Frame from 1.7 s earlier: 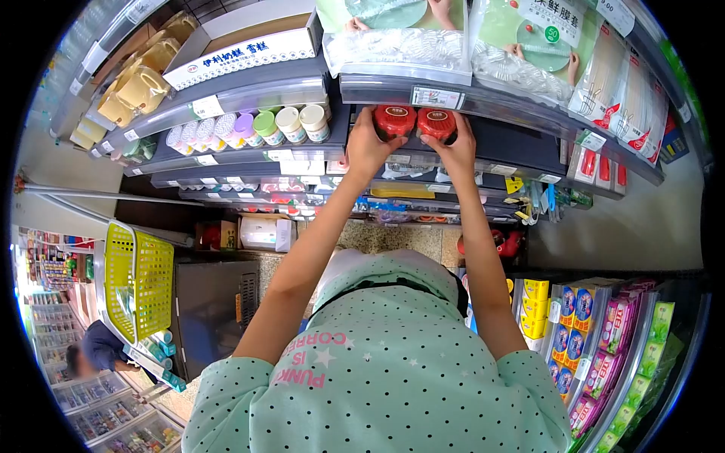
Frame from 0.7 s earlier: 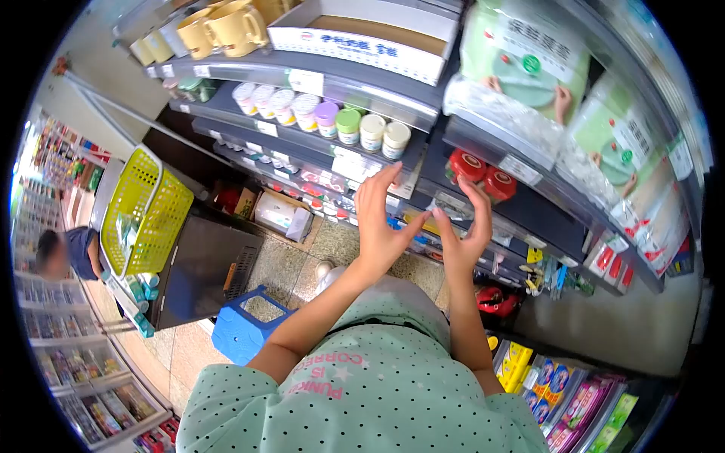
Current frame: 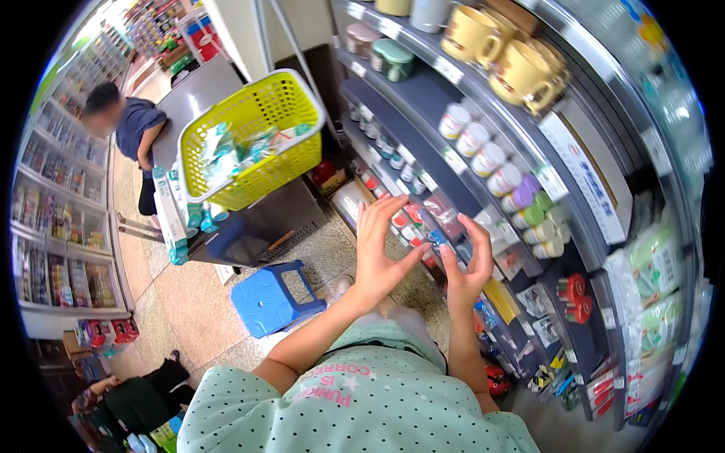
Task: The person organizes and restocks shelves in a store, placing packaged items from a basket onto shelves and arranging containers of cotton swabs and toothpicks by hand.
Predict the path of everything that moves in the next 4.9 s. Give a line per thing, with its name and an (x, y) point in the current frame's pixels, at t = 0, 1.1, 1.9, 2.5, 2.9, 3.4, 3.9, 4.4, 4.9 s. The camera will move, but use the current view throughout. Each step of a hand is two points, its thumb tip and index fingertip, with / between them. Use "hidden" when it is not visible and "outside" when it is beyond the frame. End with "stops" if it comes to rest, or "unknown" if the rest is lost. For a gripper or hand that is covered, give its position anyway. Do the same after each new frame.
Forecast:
gray cloth with red trim: (270, 140) (270, 140) (284, 147) (267, 110) (276, 98) (275, 110) (274, 122) stops
left hand: (423, 246)/(406, 198) (280, 155)/(265, 135) (267, 170)/(280, 157) (254, 106)/(261, 97) (268, 92)/(272, 85) (287, 90)/(293, 79) (330, 133)/(343, 123) (374, 215)/(401, 214) (452, 344)/(482, 343)
right hand: (443, 244)/(462, 219) (314, 149)/(320, 121) (299, 113)/(310, 92) (297, 108)/(309, 91) (296, 114)/(308, 96) (292, 117)/(307, 98) (328, 140)/(353, 125) (379, 222)/(415, 213) (464, 380)/(491, 382)

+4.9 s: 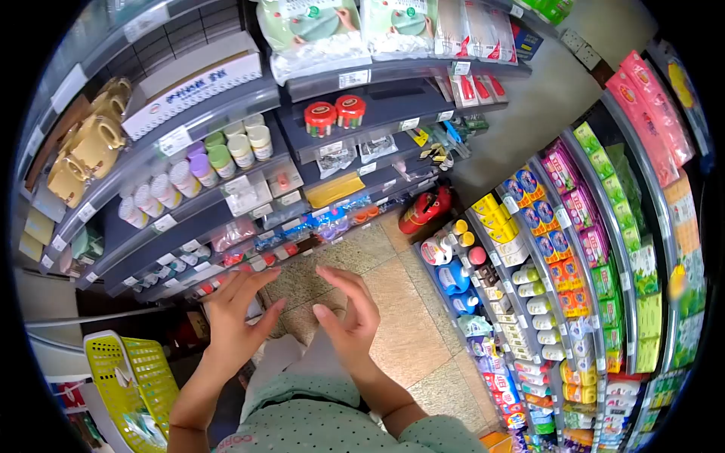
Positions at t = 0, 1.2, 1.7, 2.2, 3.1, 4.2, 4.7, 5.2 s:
left hand: (274, 305)/(272, 276) (398, 274)/(399, 248) (401, 276)/(405, 248) (402, 281)/(404, 254) (274, 290)/(256, 261) (129, 414)/(115, 410) (147, 452)/outside outside
right hand: (313, 305)/(322, 273) (411, 250)/(422, 231) unknown

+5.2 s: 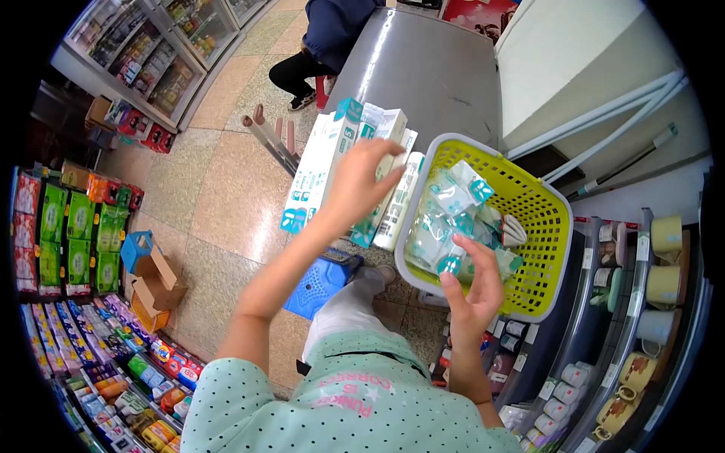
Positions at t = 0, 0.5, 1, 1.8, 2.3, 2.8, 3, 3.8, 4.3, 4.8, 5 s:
clear packet with white and teal header: hidden (371, 116) (371, 125) (385, 110) (417, 71) (474, 61) (528, 92) (521, 262) (538, 277) (530, 304) (530, 300)
left hand: (401, 169)/(401, 154) (372, 103)/(369, 96) (367, 112)/(360, 109) (378, 90)/(374, 86) (411, 57)/(409, 55) (462, 34)/(460, 30) (509, 51)/(507, 40) (536, 243)/(536, 236) (520, 309)/(536, 243) (499, 346)/(531, 289) (496, 338)/(527, 278)
right hand: (441, 272)/(459, 241) (439, 223)/(453, 196) (444, 204)/(456, 179) (450, 195)/(462, 173) (465, 199)/(478, 178) (508, 230)/(522, 209) (534, 241)/(550, 222) (518, 289)/(522, 285) (540, 315)/(544, 307) (524, 334)/(526, 324) (523, 330)/(525, 321)

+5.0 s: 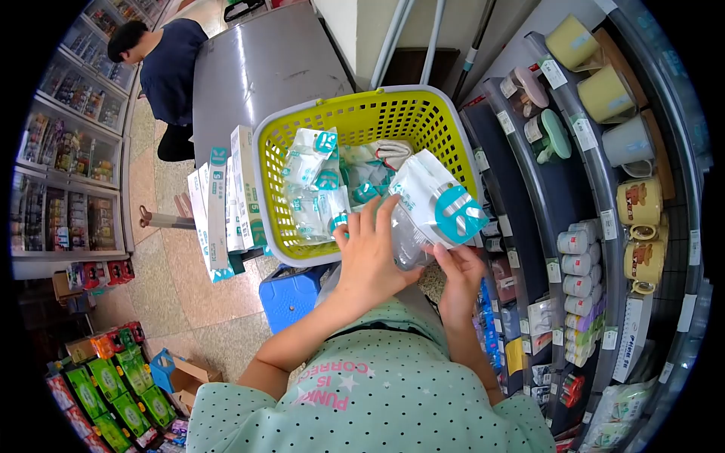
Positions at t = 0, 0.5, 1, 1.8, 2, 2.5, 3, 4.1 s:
gray cloth with red trim: (393, 153) (393, 153) (396, 152) (574, 218) (568, 225) (559, 219) (557, 223) (533, 224)
clear packet with white and teal header: (431, 210) (346, 218) (372, 233) (488, 204) (490, 202) (488, 201) (483, 200) (514, 208)
left hand: (414, 270)/(391, 196) (342, 276)/(305, 212) (360, 284)/(339, 224) (460, 236)/(465, 179) (465, 239)/(468, 175) (470, 242)/(469, 176) (470, 238)/(465, 180) (517, 280)/(515, 180)
right hand: (435, 246)/(434, 235) (404, 167)/(408, 130) (397, 152)/(398, 142) (585, 245)/(593, 237) (577, 255)/(585, 246) (574, 243)/(579, 231) (575, 241)/(577, 230) (533, 270)/(540, 250)

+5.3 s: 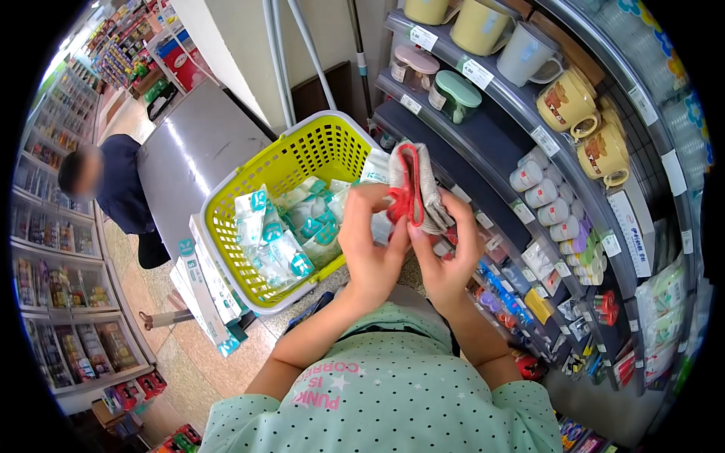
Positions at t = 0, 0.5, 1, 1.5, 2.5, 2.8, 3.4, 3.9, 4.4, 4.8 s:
gray cloth with red trim: (416, 193) (454, 187) (457, 217) (445, 188) (408, 163) (416, 176) (444, 192) (436, 204) (433, 206) (422, 209)
clear packet with white and teal header: (377, 181) (377, 181) (393, 186) (396, 193) (396, 192) (392, 190) (392, 190) (388, 191) stops
left hand: (401, 220)/(391, 192) (436, 259)/(454, 218) (421, 236)/(394, 183) (383, 248)/(391, 196) (382, 241)/(390, 199) (384, 238)/(389, 199) (383, 236)/(386, 198) (385, 236)/(385, 197) (383, 237)/(386, 196) (388, 242)/(383, 191)
right hand: (412, 227)/(434, 195) (460, 200)/(486, 184) (461, 235)/(458, 226) (455, 199)/(445, 184) (417, 164)/(398, 158) (419, 185)/(403, 180) (455, 201)/(436, 189) (443, 212)/(426, 205) (428, 222)/(417, 215) (417, 226)/(402, 221)

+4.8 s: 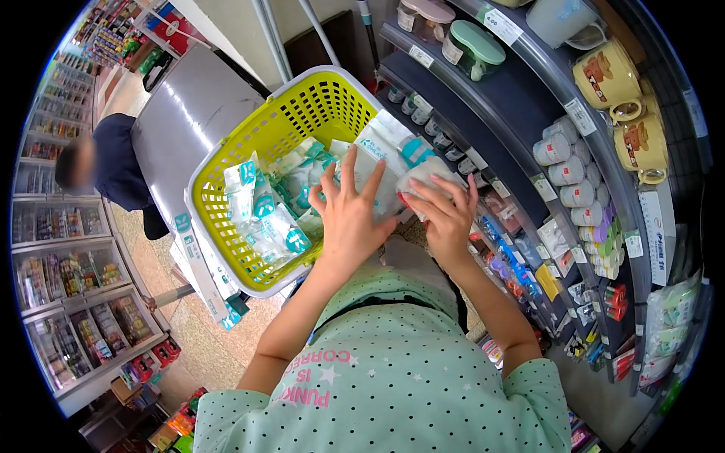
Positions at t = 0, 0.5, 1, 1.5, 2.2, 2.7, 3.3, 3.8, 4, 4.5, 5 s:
gray cloth with red trim: (431, 185) (426, 187) (389, 209) (393, 225) (374, 198) (355, 185) (366, 163) (393, 180) (393, 181) (440, 154) (483, 173)
clear packet with white and teal header: (385, 161) (370, 173) (375, 170) (376, 171) (372, 167) (378, 171) (373, 176) (375, 175) (371, 174) (368, 179) (380, 176)
left hand: (390, 222)/(384, 163) (323, 200)/(323, 199) (341, 204)/(339, 205) (348, 207)/(345, 214) (349, 216)/(348, 216) (349, 211)/(346, 216) (350, 213)/(346, 217) (351, 218)/(337, 210) (377, 239)/(356, 198) (367, 228)/(377, 201) (371, 221)/(368, 190)
right hand: (424, 204)/(406, 198) (431, 205)/(406, 196) (387, 232)/(366, 225) (379, 261)/(370, 249) (369, 228)/(356, 218) (361, 200)/(336, 191) (374, 172)/(345, 169) (409, 196)/(375, 188) (408, 193)/(374, 187) (449, 169)/(422, 161) (492, 195)/(480, 161)

